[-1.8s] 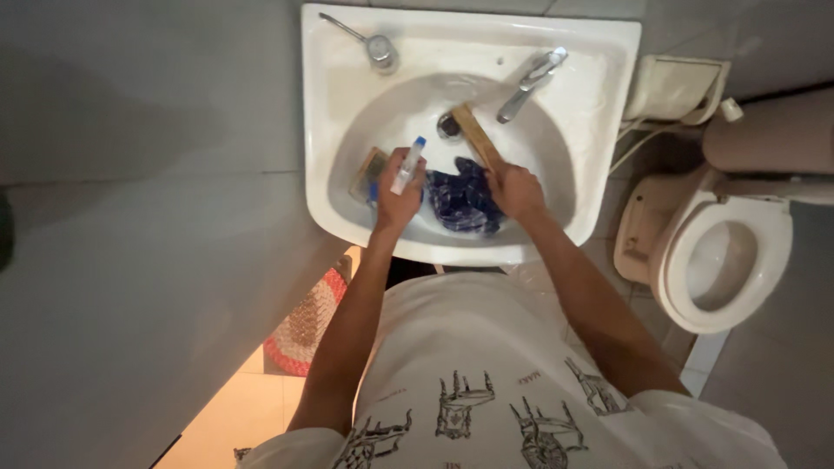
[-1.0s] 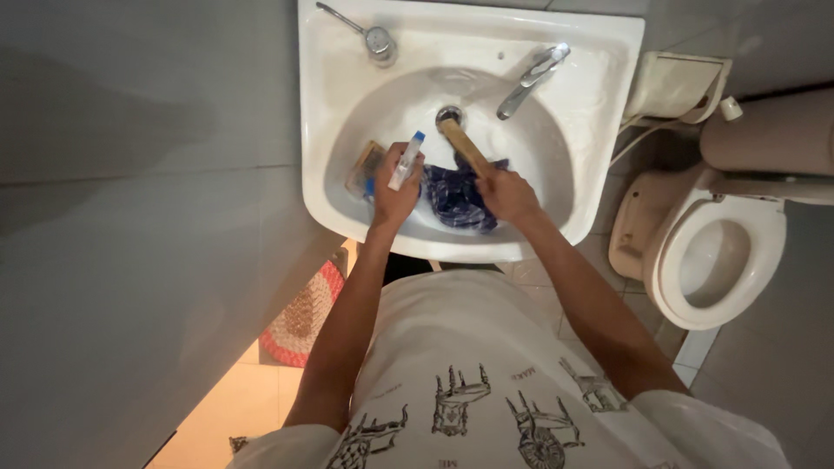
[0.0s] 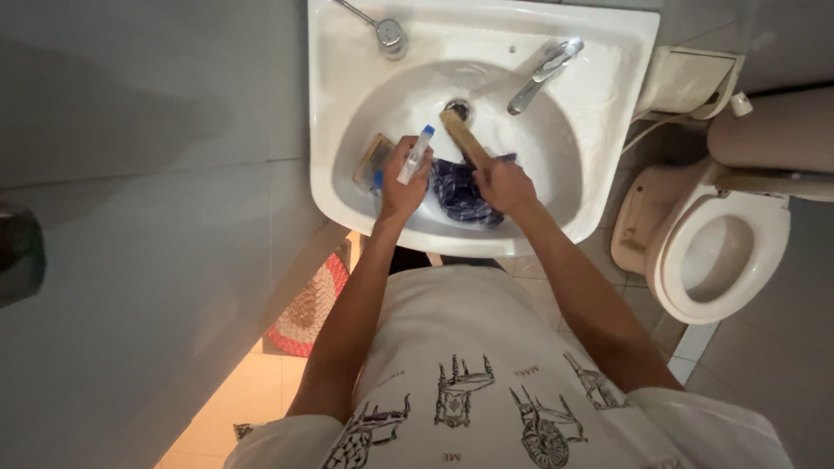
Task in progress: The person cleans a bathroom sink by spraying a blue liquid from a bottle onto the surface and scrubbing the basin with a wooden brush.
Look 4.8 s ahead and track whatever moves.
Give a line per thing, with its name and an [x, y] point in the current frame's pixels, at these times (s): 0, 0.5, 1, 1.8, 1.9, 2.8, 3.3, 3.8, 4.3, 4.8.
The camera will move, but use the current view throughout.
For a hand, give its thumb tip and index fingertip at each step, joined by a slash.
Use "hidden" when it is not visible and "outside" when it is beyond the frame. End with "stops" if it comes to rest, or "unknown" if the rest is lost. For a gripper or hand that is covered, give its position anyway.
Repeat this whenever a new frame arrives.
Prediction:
long wooden scrub brush: [467, 141] [466, 145] [470, 151] [460, 147] [457, 144] [469, 140] [473, 143] [487, 133] [474, 134] [482, 125]
right hand: [477, 173]/[480, 163] [482, 178]/[480, 154] [485, 181]/[487, 167] [472, 179]/[475, 171] [473, 174]/[470, 156] [474, 164]/[478, 157] [482, 171]/[482, 147] [494, 167]/[502, 162] [488, 160]/[504, 167] [492, 160]/[501, 163]

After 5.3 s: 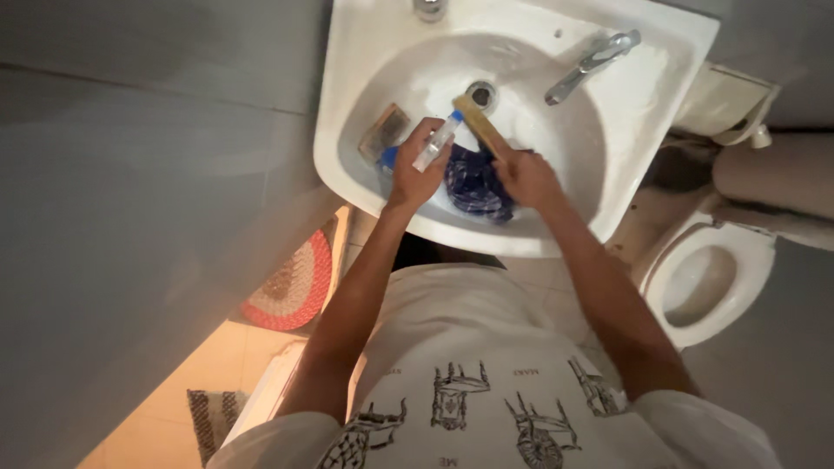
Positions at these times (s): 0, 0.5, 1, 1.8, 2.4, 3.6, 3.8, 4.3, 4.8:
long wooden scrub brush: [483, 129] [489, 116] [480, 130] [493, 128] [511, 121] [527, 97] [568, 50] [565, 48] [558, 55]
right hand: [499, 161]/[494, 129] [495, 156]/[510, 164] [494, 163]/[493, 150] [513, 159]/[520, 158] [518, 164]/[526, 168] [555, 159]/[564, 134] [585, 97]/[588, 50] [582, 87]/[594, 58] [581, 97]/[592, 67]

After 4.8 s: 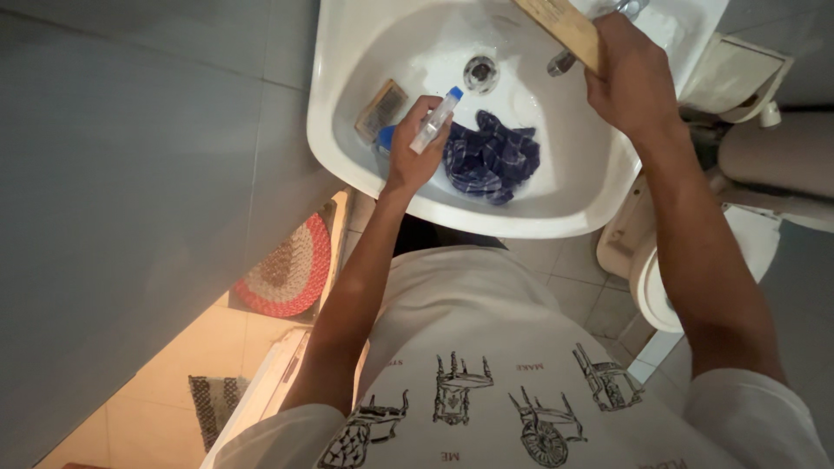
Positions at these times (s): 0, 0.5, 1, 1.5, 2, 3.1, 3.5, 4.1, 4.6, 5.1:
long wooden scrub brush: [564, 25] [570, 28] [498, 128] [513, 99] [510, 101] [474, 99] [484, 108] [497, 104] [501, 106] [490, 107]
chrome faucet lever: [631, 8] [632, 8] [605, 22] stops
right hand: [589, 69]/[601, 36] [594, 74]/[603, 40] [516, 152]/[527, 131] [521, 137]/[529, 141] [512, 137]/[521, 142] [478, 138]/[484, 134] [485, 145]/[490, 142] [500, 141]/[513, 145] [509, 146]/[512, 123] [502, 142]/[504, 135]

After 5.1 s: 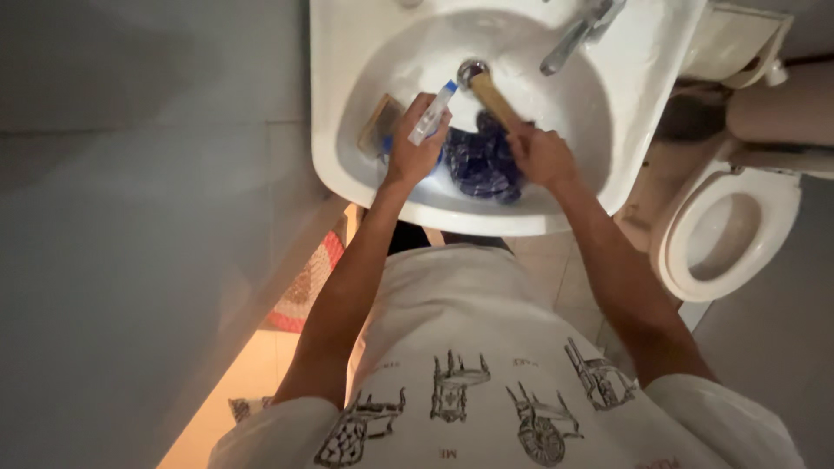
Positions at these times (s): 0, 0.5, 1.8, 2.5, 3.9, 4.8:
long wooden scrub brush: [496, 104] [480, 95] [473, 74] [481, 70] [483, 105] [486, 116]
right hand: [511, 138]/[512, 131] [490, 129]/[506, 122] [515, 102]/[501, 62] [518, 99]/[510, 60] [498, 132]/[498, 109] [509, 145]/[520, 149]

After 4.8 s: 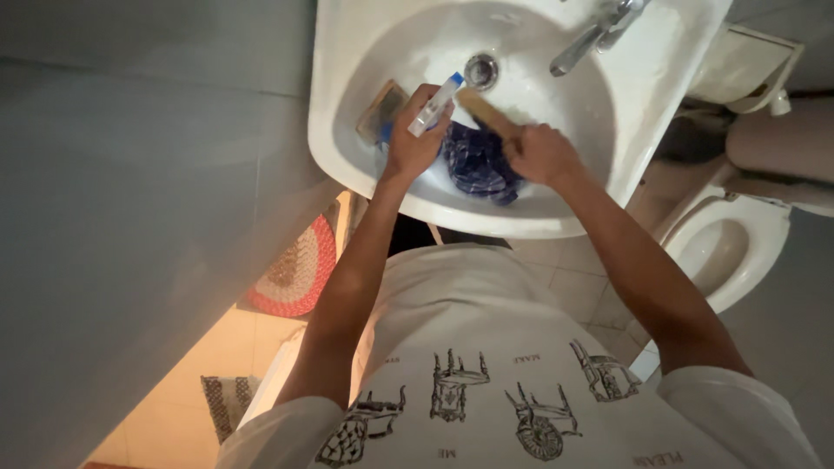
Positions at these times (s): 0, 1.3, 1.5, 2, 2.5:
blue spray bottle with white nozzle: [426, 115] [430, 114] [426, 115] [406, 127] [374, 130]
long wooden scrub brush: [490, 116] [485, 85] [483, 100] [499, 101] [506, 113]
left hand: [450, 107]/[447, 101] [454, 107]/[450, 101] [451, 107]/[447, 101] [470, 83]/[446, 53] [454, 111]/[426, 74]
right hand: [511, 147]/[521, 152] [492, 126]/[496, 94] [489, 129]/[500, 125] [510, 137]/[510, 101] [513, 144]/[515, 112]

